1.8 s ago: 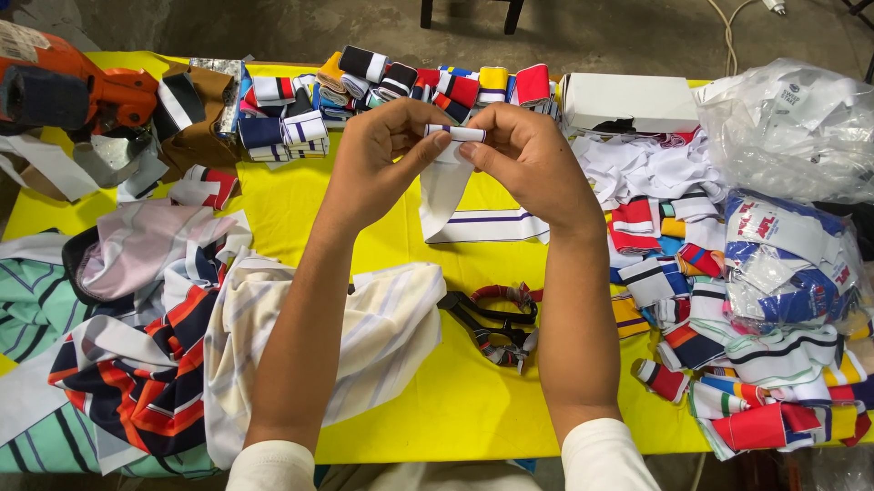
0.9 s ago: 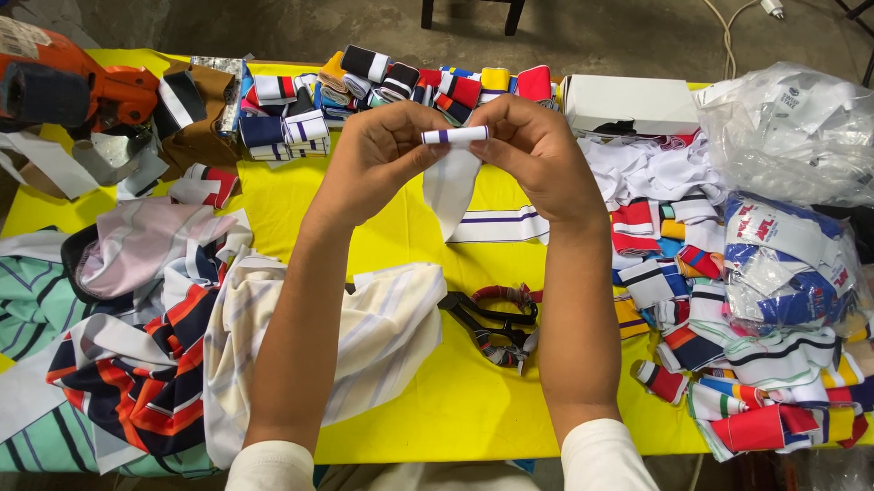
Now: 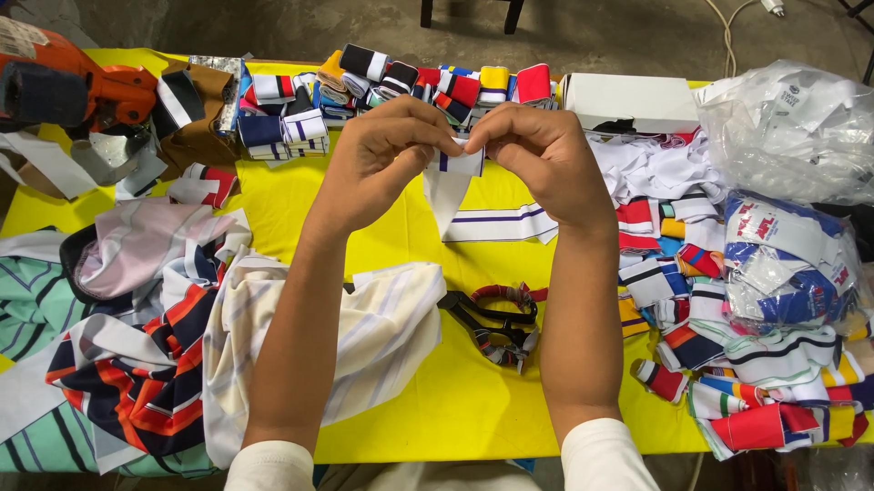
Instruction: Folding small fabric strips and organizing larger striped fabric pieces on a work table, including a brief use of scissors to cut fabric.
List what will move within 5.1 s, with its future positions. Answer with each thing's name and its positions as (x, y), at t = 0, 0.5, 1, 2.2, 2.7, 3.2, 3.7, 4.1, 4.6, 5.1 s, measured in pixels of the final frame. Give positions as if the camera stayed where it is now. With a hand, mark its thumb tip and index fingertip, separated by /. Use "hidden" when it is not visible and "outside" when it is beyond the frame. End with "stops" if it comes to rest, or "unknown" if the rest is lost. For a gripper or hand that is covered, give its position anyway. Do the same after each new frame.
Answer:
white fabric strip with purple stripes: (449, 183) (457, 180) (452, 177) (457, 176) (462, 188) (456, 187) (456, 178) (457, 172) (467, 171) (552, 126)
left hand: (426, 153)/(460, 144) (451, 146)/(460, 134) (445, 140)/(455, 120) (441, 151)/(459, 125) (443, 167)/(461, 155) (460, 148)/(461, 111) (450, 141)/(459, 122) (444, 136)/(454, 119) (467, 154)/(465, 114) (482, 197)/(500, 174)
right hand: (497, 144)/(470, 141) (497, 142)/(473, 135) (465, 145)/(452, 136) (471, 157)/(465, 142) (498, 162)/(481, 151) (460, 152)/(472, 141) (467, 146)/(459, 134) (472, 146)/(462, 135) (472, 146)/(469, 123) (635, 73)/(654, 56)

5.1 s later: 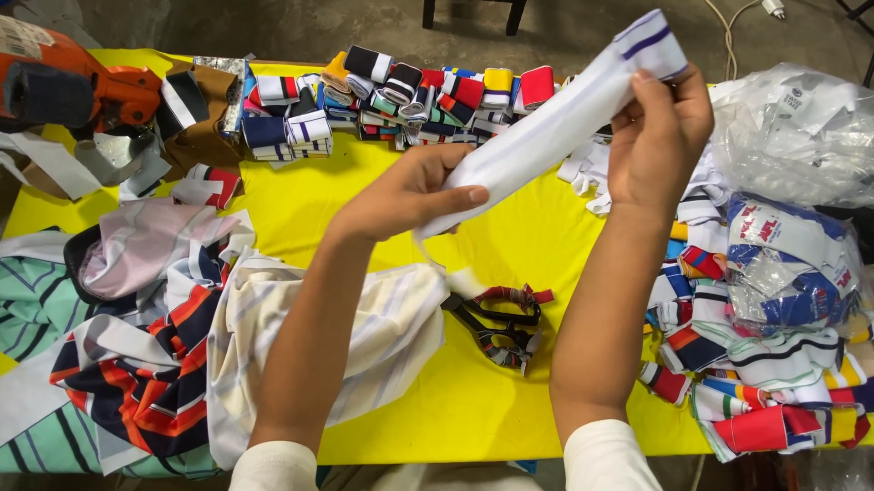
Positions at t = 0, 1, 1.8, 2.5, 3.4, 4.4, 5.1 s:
white fabric strip with purple stripes: (553, 130) (457, 163) (450, 178) (448, 181) (302, 145) (393, 153) (456, 176)
left hand: (484, 200)/(501, 178) (452, 162)/(449, 126) (429, 155)/(449, 141) (453, 143)/(449, 138) (144, 62)/(151, 72) (369, 91)/(357, 89) (452, 135)/(450, 118)
right hand: (636, 78)/(654, 62) (468, 148)/(467, 129) (484, 153)/(468, 141) (456, 147)/(467, 129) (449, 236)/(469, 242) (531, 179)/(521, 186) (464, 162)/(454, 139)

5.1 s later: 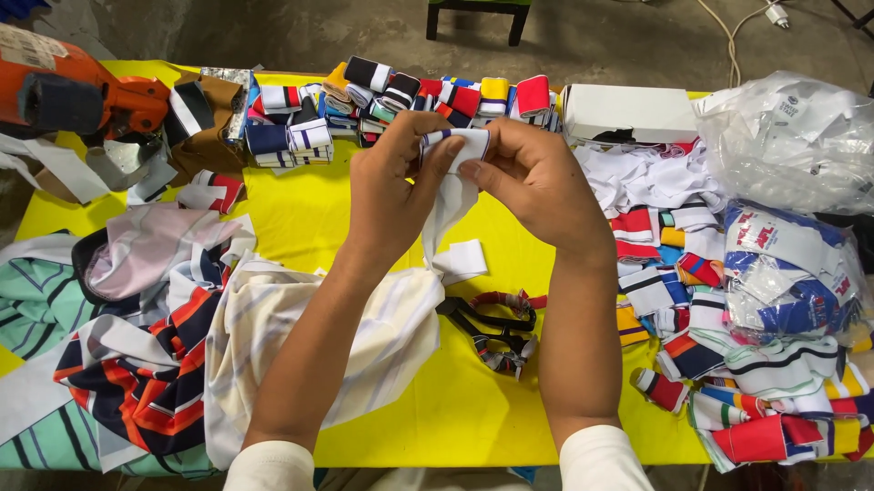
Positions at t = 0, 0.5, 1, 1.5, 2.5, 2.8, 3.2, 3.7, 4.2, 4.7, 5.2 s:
white fabric strip with purple stripes: (455, 184) (446, 176) (442, 180) (462, 169) (453, 171) (446, 171) (439, 168) (516, 125) (551, 142) (457, 172) (449, 173)
left hand: (451, 144)/(449, 128) (440, 131)/(436, 115) (437, 129)/(431, 116) (449, 148)/(452, 128) (447, 131)/(450, 132) (444, 131)/(457, 108) (431, 125)/(434, 113) (487, 189)/(486, 123) (413, 185)/(404, 131) (439, 155)/(442, 139) (436, 136)/(446, 122)
right hand: (463, 170)/(453, 148) (451, 154)/(439, 126) (446, 162)/(435, 121) (475, 147)/(469, 116) (469, 133)/(481, 99) (450, 132)/(451, 77) (435, 144)/(430, 116) (564, 88)/(571, 79) (615, 87)/(625, 76) (473, 148)/(463, 138) (458, 157)/(450, 139)

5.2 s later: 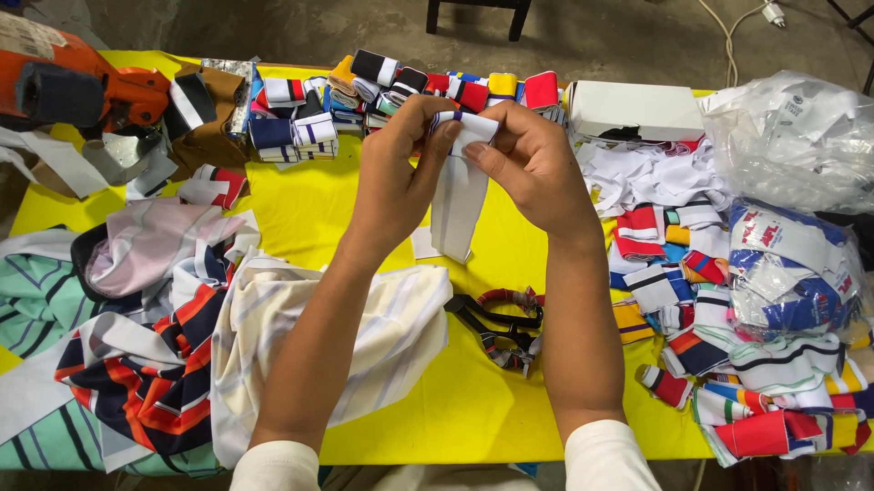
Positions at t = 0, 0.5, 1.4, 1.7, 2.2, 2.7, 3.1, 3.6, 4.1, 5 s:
white fabric strip with purple stripes: (460, 166) (472, 168) (478, 165) (485, 164) (481, 172) (471, 170) (476, 168) (486, 169) (470, 157) (307, 127)
left hand: (448, 129)/(458, 114) (470, 129)/(467, 116) (477, 135)/(468, 132) (474, 135)/(474, 123) (439, 139)/(472, 124) (454, 121)/(470, 105) (465, 130)/(451, 71) (489, 142)/(481, 80) (455, 120)/(451, 116) (208, 59)/(210, 61)
right hand: (471, 150)/(461, 132) (474, 141)/(463, 128) (481, 136)/(471, 117) (493, 135)/(493, 121) (524, 137)/(493, 132) (469, 135)/(462, 118) (474, 127)/(474, 124) (481, 125)/(480, 123) (474, 131)/(467, 113) (412, 233)/(413, 247)

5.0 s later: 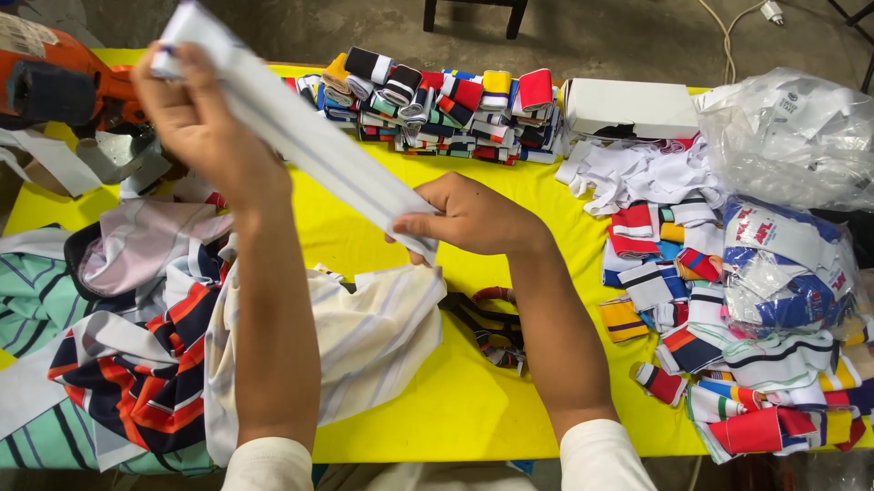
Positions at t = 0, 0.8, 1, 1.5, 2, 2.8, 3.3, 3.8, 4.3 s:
white fabric strip with purple stripes: (287, 123) (360, 124) (448, 147) (446, 164) (450, 158) (455, 161) (448, 151) (455, 171) (460, 152)
left hand: (184, 55)/(187, 57) (341, 74)/(333, 64) (446, 128)/(436, 115) (443, 131)/(443, 117) (437, 126)/(439, 114) (451, 137)/(456, 112) (439, 126)/(441, 108) (425, 122)/(445, 135) (459, 132)/(454, 104)
right hand: (396, 230)/(397, 244) (483, 138)/(477, 120) (473, 150)/(454, 116) (461, 146)/(443, 137) (457, 144)/(441, 136) (465, 138)/(455, 121) (469, 132)/(467, 104) (508, 137)/(474, 133) (470, 124)/(476, 117)

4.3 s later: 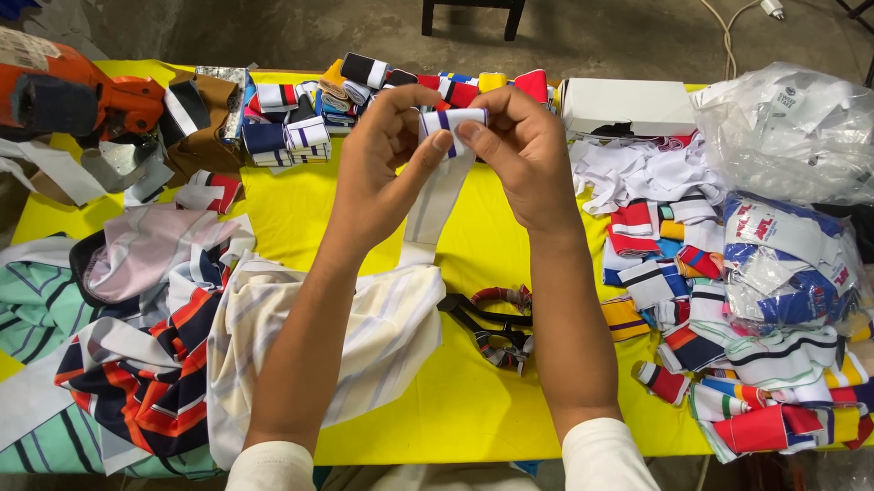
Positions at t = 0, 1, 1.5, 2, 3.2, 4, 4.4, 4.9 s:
white fabric strip with purple stripes: (449, 153) (435, 141) (437, 148) (445, 151) (528, 110) (535, 133) (448, 180) (435, 151)
left hand: (447, 133)/(442, 106) (426, 117)/(419, 123) (418, 125)/(419, 119) (430, 127)/(434, 118) (463, 161)/(452, 159) (432, 180)/(431, 145) (442, 168)/(444, 145) (425, 122)/(421, 117)
right hand: (459, 125)/(465, 119) (440, 144)/(445, 130) (441, 157)/(439, 135) (448, 146)/(444, 133) (589, 73)/(595, 69) (534, 116)/(535, 109) (461, 157)/(451, 144) (456, 128)/(458, 91)

